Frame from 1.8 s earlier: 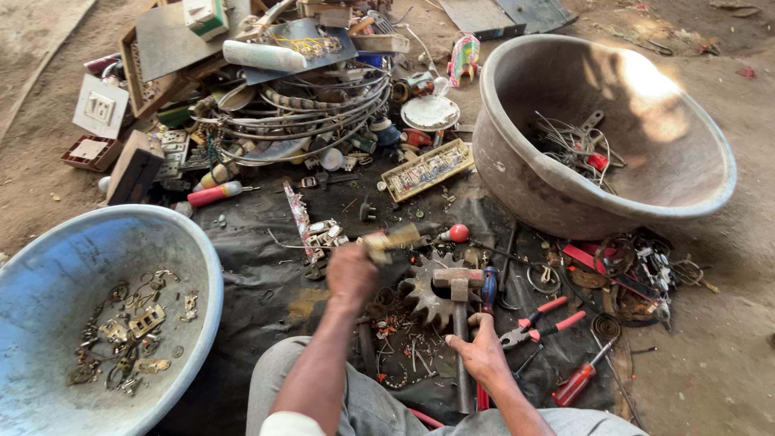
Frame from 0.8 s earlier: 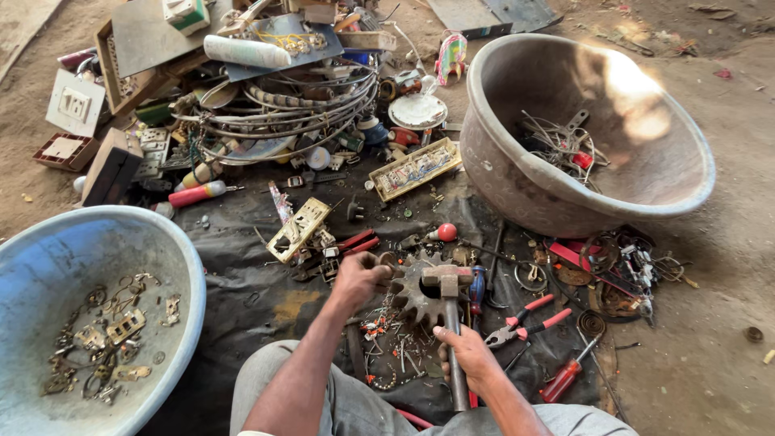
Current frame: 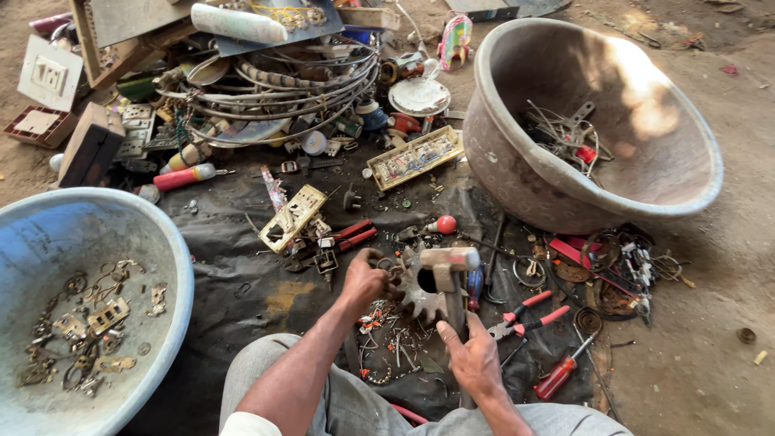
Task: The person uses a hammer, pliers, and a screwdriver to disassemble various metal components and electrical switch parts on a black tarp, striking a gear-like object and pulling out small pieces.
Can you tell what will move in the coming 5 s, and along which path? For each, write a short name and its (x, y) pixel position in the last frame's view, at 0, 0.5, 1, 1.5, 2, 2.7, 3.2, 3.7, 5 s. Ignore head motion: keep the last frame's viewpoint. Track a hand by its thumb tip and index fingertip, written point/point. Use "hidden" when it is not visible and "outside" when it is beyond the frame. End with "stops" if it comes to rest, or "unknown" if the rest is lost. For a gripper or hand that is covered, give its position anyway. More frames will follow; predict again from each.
metal hammer: (453, 298) (446, 297) (445, 296) (437, 300) (452, 302) (444, 295) (454, 290) (457, 292) (450, 317)
round rusty metal disc part: (389, 265) (401, 264) (402, 267) (402, 267) (405, 269) (404, 266) (403, 267) (409, 264) (396, 260)
left hand: (387, 276)/(385, 261) (395, 280)/(402, 265) (390, 272)/(393, 262) (389, 266)/(396, 261) (390, 266)/(396, 260) (389, 264)/(394, 258) (389, 265)/(394, 260) (396, 276)/(407, 257) (398, 268)/(399, 247)
right hand: (440, 326)/(446, 319) (441, 329)/(454, 317) (440, 325)/(456, 307) (435, 328)/(448, 310) (444, 330)/(464, 306) (441, 323)/(458, 306) (449, 319)/(466, 301) (450, 323)/(465, 304) (441, 341)/(447, 347)

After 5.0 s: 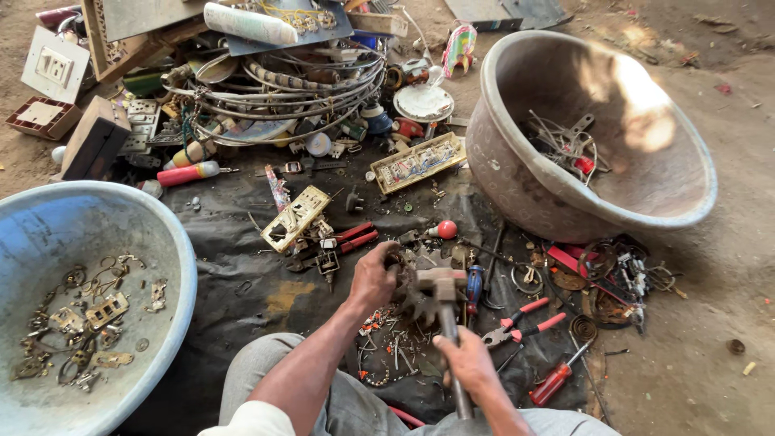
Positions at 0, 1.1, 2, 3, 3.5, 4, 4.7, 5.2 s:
round rusty metal disc part: (396, 258) (387, 261) (402, 259) (391, 249) (385, 245) (405, 267) (406, 257) (68, 274)
brownish round metal cover: hidden (479, 280) (453, 249) (468, 255) (568, 284) (567, 275) stops
left hand: (398, 266)/(400, 245) (385, 253)/(386, 255) (402, 252)/(406, 255) (382, 239)/(391, 247) (374, 235)/(384, 238) (398, 259)/(404, 259) (390, 257)/(399, 259) (218, 248)/(228, 244)
right hand: (438, 339)/(443, 345) (482, 278)/(487, 261) (462, 247)/(460, 239) (468, 247)/(471, 241) (584, 270)/(593, 265) (422, 284)/(422, 277) (452, 322)/(454, 308) (438, 315)/(449, 301)

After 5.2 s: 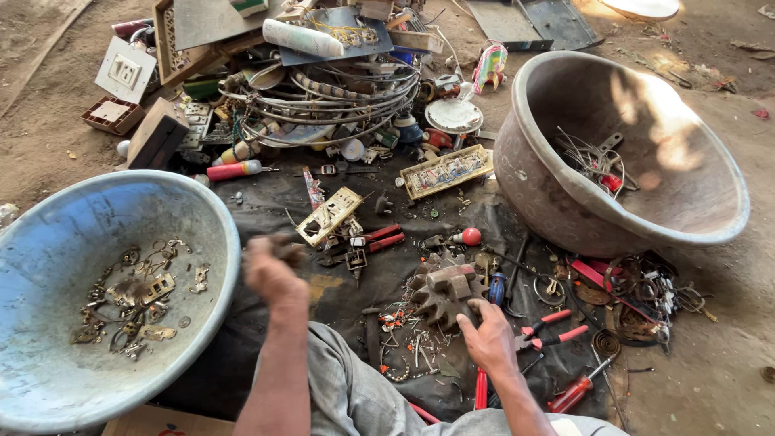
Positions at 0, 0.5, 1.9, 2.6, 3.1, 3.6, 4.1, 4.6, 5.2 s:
metal hammer: (464, 309) (503, 299) (519, 295) (466, 292) (456, 294) (454, 292) (461, 290) (469, 287) (456, 295)
red ball knob with metal stem: (469, 236) (469, 236) (447, 218) (421, 271) (415, 280) stops
left hand: (263, 238)/(272, 235) (418, 237)/(416, 233) (453, 223)/(442, 209) (414, 279)/(422, 265) (419, 288)/(417, 268) (419, 285)/(423, 266) stops
right hand: (462, 317)/(473, 304) (484, 318)/(485, 319) (490, 312)/(491, 318) (452, 314)/(452, 319) (447, 313)/(452, 318) (449, 313)/(456, 315) (456, 316)/(462, 316) (460, 312)/(467, 306) (449, 314)/(457, 315)

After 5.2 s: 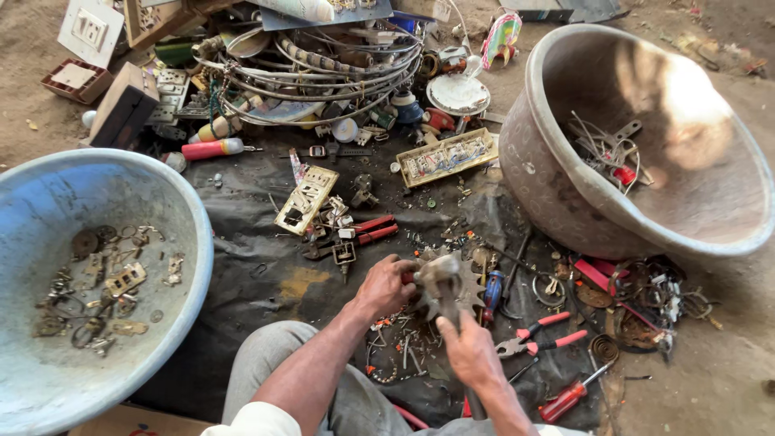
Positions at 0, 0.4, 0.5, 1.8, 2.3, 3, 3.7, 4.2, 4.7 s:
metal hammer: (448, 305) (447, 302) (451, 300) (456, 299) (455, 301) (461, 301) (459, 300) (451, 303) (465, 322)
left hand: (412, 287)/(418, 266) (413, 283)/(414, 263) (413, 280)/(411, 263) (415, 264)/(404, 266) (417, 292)/(412, 263) (414, 283)/(415, 266) (414, 286)/(416, 268) (408, 285)/(416, 268) (421, 263)/(424, 254)
right hand: (440, 319)/(449, 319) (440, 316)/(444, 318) (443, 315)/(444, 316) (447, 315)/(457, 300) (446, 313)/(450, 312) (448, 317)/(449, 320) (447, 314)/(448, 309) (443, 319)/(442, 319) (449, 326)/(450, 331)

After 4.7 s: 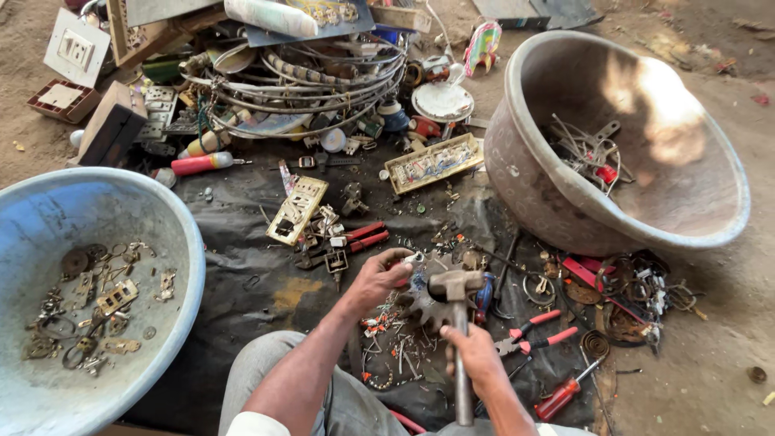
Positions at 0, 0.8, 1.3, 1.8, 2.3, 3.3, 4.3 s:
red ball knob with metal stem: (401, 265) (378, 250) (377, 248) (378, 246) (388, 251) (202, 184) (202, 184)
small whitish metal fitting: (415, 258) (426, 261) (423, 269) (419, 277) (415, 286) (431, 336) (413, 283)
left hand: (413, 265)/(417, 256) (387, 252)/(384, 240) (389, 240)/(382, 237) (390, 241)/(383, 238) (400, 257)/(393, 239) (228, 206)/(236, 201) (416, 293)/(414, 260)
right hand: (443, 326)/(444, 331) (426, 270)/(428, 258) (416, 276)/(423, 267) (410, 295)/(412, 283) (410, 292)/(418, 276) (431, 341)/(437, 328) (451, 317)/(458, 316)

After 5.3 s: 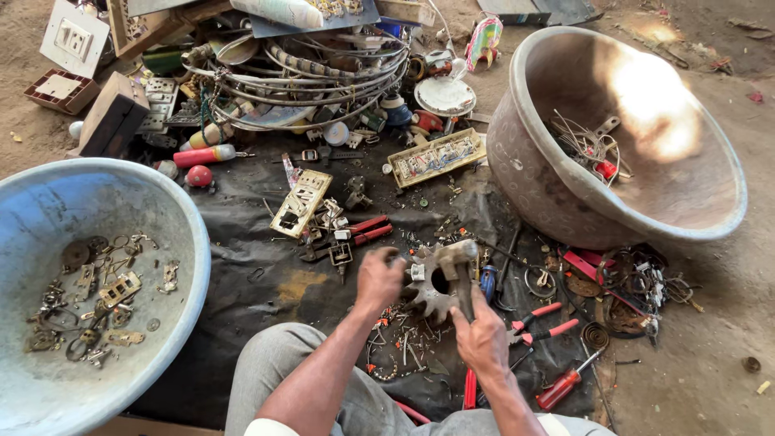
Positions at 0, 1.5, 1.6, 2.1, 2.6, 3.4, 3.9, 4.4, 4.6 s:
metal hammer: (464, 291) (472, 315) (472, 315) (471, 312) (468, 300) stops
cream switch plate: (302, 202) (302, 202) (302, 202) (319, 192) (312, 193) stops
small watch-like metal part: (309, 155) (309, 155) (309, 155) (309, 155) (356, 200) (450, 292) (460, 304) (463, 302) (473, 303)
left hand: (402, 261)/(396, 253) (391, 255)/(379, 241) (390, 247)/(378, 236) (311, 188)/(302, 181) (332, 154)/(327, 150) (433, 284)/(420, 265) (444, 308)/(451, 287) (443, 307)/(441, 307) (464, 319)/(456, 322)
right hand: (454, 307)/(477, 284) (563, 238)/(551, 240) (562, 240)/(550, 239) (463, 329)/(479, 312) (459, 319)/(480, 303) (447, 305)/(446, 294) (459, 306)/(460, 296) (458, 302)/(458, 293) (466, 298)/(470, 292)

